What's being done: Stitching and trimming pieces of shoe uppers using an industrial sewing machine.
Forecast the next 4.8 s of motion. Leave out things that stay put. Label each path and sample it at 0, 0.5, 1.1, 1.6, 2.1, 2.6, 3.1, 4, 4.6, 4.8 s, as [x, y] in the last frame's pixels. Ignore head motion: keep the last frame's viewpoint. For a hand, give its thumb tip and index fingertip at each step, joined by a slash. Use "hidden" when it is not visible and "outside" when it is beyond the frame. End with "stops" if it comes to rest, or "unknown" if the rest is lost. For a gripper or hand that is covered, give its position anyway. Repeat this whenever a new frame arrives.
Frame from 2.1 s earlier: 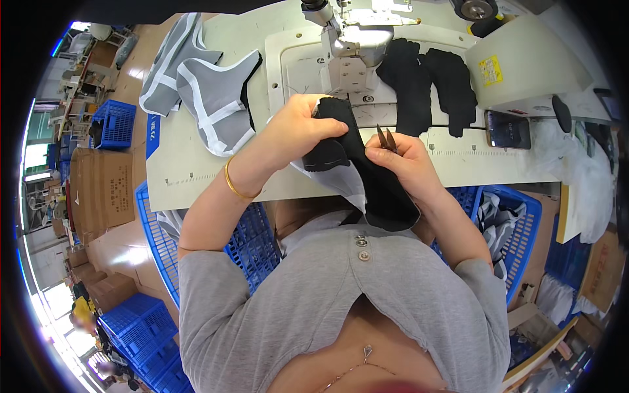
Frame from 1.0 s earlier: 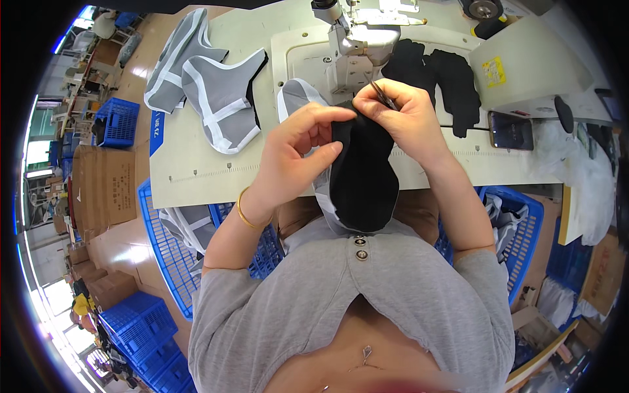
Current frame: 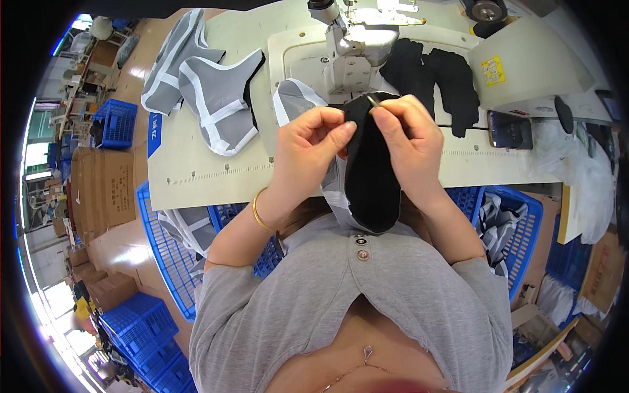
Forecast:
metal thread snips: [374, 101] [367, 157] [370, 158] [382, 149] [384, 139] hidden hidden [328, 141] [355, 166] [366, 150]
gray shoe upper with white trim and black lining: [354, 162] [348, 157] [350, 157] [341, 161] [126, 215] [194, 227] [184, 225] stops
gray shoe upper with white trim and black lining: [221, 101] [221, 101] [221, 101] [221, 101] [221, 101] [221, 101] [224, 101] [300, 175] [315, 179] [326, 173]
left hand: [354, 132]/[353, 124] [336, 118]/[339, 119] [340, 119]/[344, 121] [330, 126]/[334, 124] [112, 242]/[111, 239] [221, 218]/[221, 219] [244, 78]/[231, 73] [296, 117]/[276, 128] [292, 163]/[290, 164] [285, 157]/[292, 137]
right hand: [368, 119]/[380, 113] [355, 171]/[368, 153] [359, 171]/[371, 156] [378, 158]/[381, 156] [385, 142]/[374, 141] [368, 154]/[364, 147] [336, 166]/[335, 171] [310, 142]/[316, 123] [331, 179]/[325, 171] [340, 157]/[337, 157]

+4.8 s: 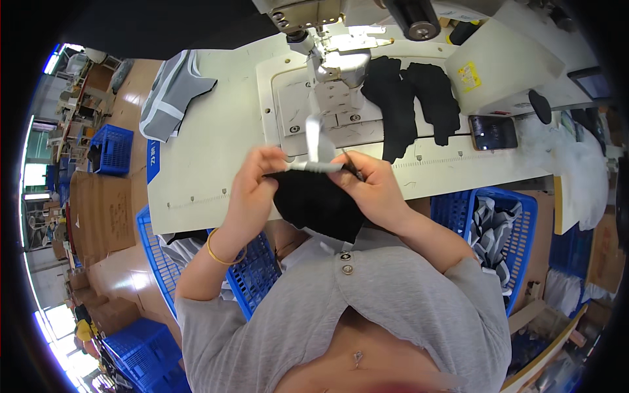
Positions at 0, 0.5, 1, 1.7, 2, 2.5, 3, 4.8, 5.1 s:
metal thread snips: [352, 167] [377, 165] [448, 104] [355, 157] [353, 153] [352, 152] [352, 150] [370, 117] [371, 105]
gray shoe upper with white trim and black lining: [316, 192] [325, 196] [328, 181] [345, 215] [343, 215] [347, 217] [346, 216] [319, 162] [319, 150]
black fabric piece: [435, 98] [435, 98] [433, 97] [319, 190] [317, 188] [320, 189] [318, 187] [297, 112] [298, 97]
left hand: [277, 179]/[282, 160] [324, 152]/[318, 165] [311, 124]/[305, 141] [300, 138]/[322, 150] [298, 143]/[318, 153] [312, 155]/[316, 152] [308, 154]/[312, 152] [308, 73]/[308, 70] [311, 58]/[311, 54]
right hand: [327, 176]/[325, 176] [370, 154]/[371, 153] [445, 103]/[447, 93] [331, 165]/[336, 170] [332, 165]/[335, 170] [332, 162]/[334, 167] [332, 162]/[335, 166] [342, 115]/[339, 121] [345, 102]/[341, 108]

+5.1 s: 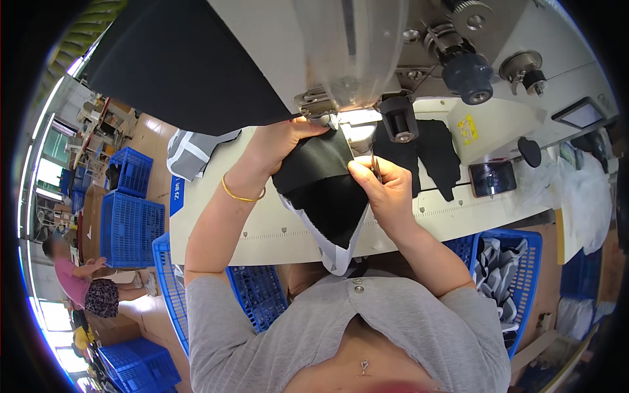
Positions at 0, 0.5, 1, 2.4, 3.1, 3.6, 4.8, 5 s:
metal thread snips: [375, 168] [374, 169] [369, 173] [374, 157] [370, 159] [358, 207] [367, 227] [369, 226]
gray shoe upper with white trim and black lining: [331, 206] [329, 206] [338, 208] [340, 191] [324, 176] [290, 222] [320, 233] [323, 244]
black fabric piece: [314, 160] [312, 161] [302, 143] [291, 137] [301, 135] [304, 181] [345, 237] [351, 245]
left hand: [325, 126]/[325, 121] [322, 128]/[326, 122] [327, 191]/[338, 167] [327, 167]/[334, 151] [298, 141]/[299, 124] [285, 176]/[291, 167] [333, 237]/[353, 221] [314, 238]/[332, 226]
right hand: [353, 166]/[350, 171] [352, 167]/[348, 171] [347, 168]/[344, 169] [353, 162]/[342, 159] [349, 159]/[345, 155] [335, 209]/[329, 170] [365, 229]/[370, 217] [365, 227]/[371, 218]

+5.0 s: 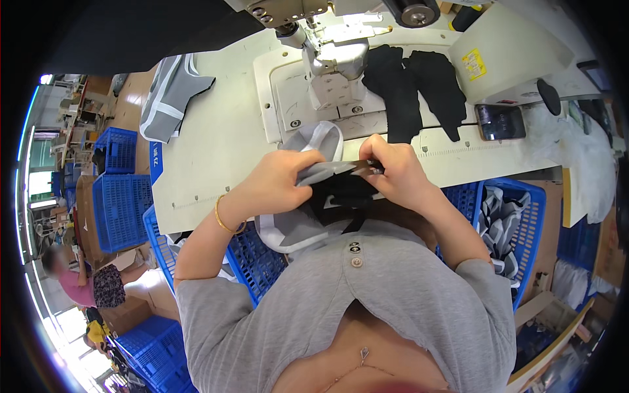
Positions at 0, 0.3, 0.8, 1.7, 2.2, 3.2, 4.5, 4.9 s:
metal thread snips: [366, 168] [368, 156] [413, 107] [403, 166] [388, 144] [383, 148] [391, 139] [361, 130]
gray shoe upper with white trim and black lining: [313, 192] [321, 194] [318, 190] [312, 191] [317, 208] [318, 209] [304, 203] [265, 145]
black fabric piece: [346, 192] [352, 210] [346, 207] hidden hidden hidden hidden hidden
black fabric piece: [395, 91] [395, 91] [390, 97] [332, 226] [349, 182] [354, 183] [345, 177] [306, 133]
left hand: [302, 186]/[322, 170] [307, 157]/[309, 158] [315, 151]/[312, 151] [316, 141]/[316, 138] [320, 148]/[327, 155] [332, 162]/[332, 156] [311, 145]/[312, 145] [294, 91]/[287, 91]
right hand: [361, 169]/[367, 159] [342, 162]/[353, 155] [407, 112]/[416, 100] [380, 181]/[386, 178] [362, 152]/[369, 151] [361, 151]/[369, 152] [369, 143]/[366, 132] [341, 130]/[342, 127]

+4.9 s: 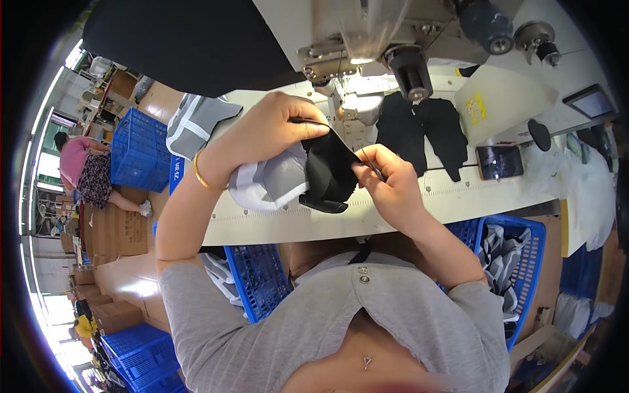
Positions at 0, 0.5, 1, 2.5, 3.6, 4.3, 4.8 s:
metal thread snips: [374, 169] [381, 136] [377, 136] [369, 149] [360, 133] [365, 150] [312, 155]
gray shoe upper with white trim and black lining: [290, 175] [290, 135] [288, 125] [302, 108] [296, 95] [306, 119] [287, 120]
black fabric piece: [331, 169] [336, 143] [332, 139] [324, 109] [310, 93] [302, 106] [296, 122]
left hand: [319, 131]/[313, 130] [287, 97]/[316, 99] [283, 72]/[297, 66] [336, 156]/[341, 136] [318, 127]/[330, 108] [287, 77]/[293, 65] [295, 78]/[297, 66]
right hand: [357, 168]/[357, 166] [355, 138]/[350, 138] [352, 136]/[348, 137] [343, 148]/[338, 145] [336, 140]/[328, 114] [339, 155]/[322, 139] [321, 158]/[308, 140]

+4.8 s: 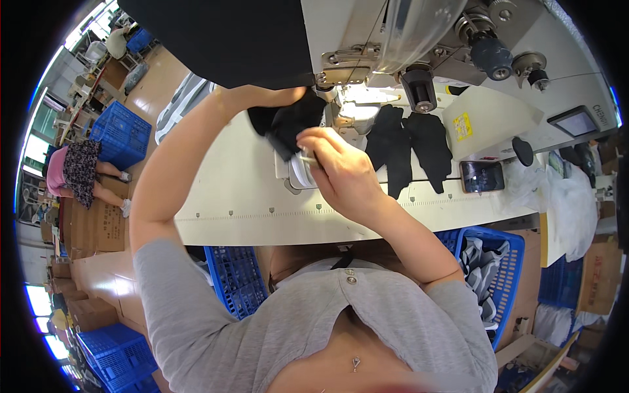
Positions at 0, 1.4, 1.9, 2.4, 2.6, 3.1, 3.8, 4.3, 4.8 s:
metal thread snips: [311, 159] [333, 190] [351, 191] [362, 211] [349, 224] [351, 225] [355, 216] [358, 210] [365, 205]
gray shoe upper with white trim and black lining: [287, 123] [310, 220] [319, 223] [322, 225] [323, 228] [329, 230] [341, 235] [335, 231] [333, 226]
black fabric piece: [295, 126] [292, 166] [316, 169] [320, 187] [310, 196] [310, 214] [317, 215] [321, 209] [323, 201]
left hand: [300, 83]/[303, 72] [293, 183]/[295, 175] [300, 182]/[300, 178] [293, 191]/[306, 181] [297, 184]/[304, 187] [305, 204]/[302, 204] [308, 205]/[310, 201] [313, 199]/[315, 191] [324, 185]/[322, 182]
right hand: [318, 163]/[309, 144] [314, 185]/[323, 178] [322, 194]/[338, 198] [337, 207]/[336, 199] [338, 218]/[326, 207] [335, 217]/[326, 202] unknown

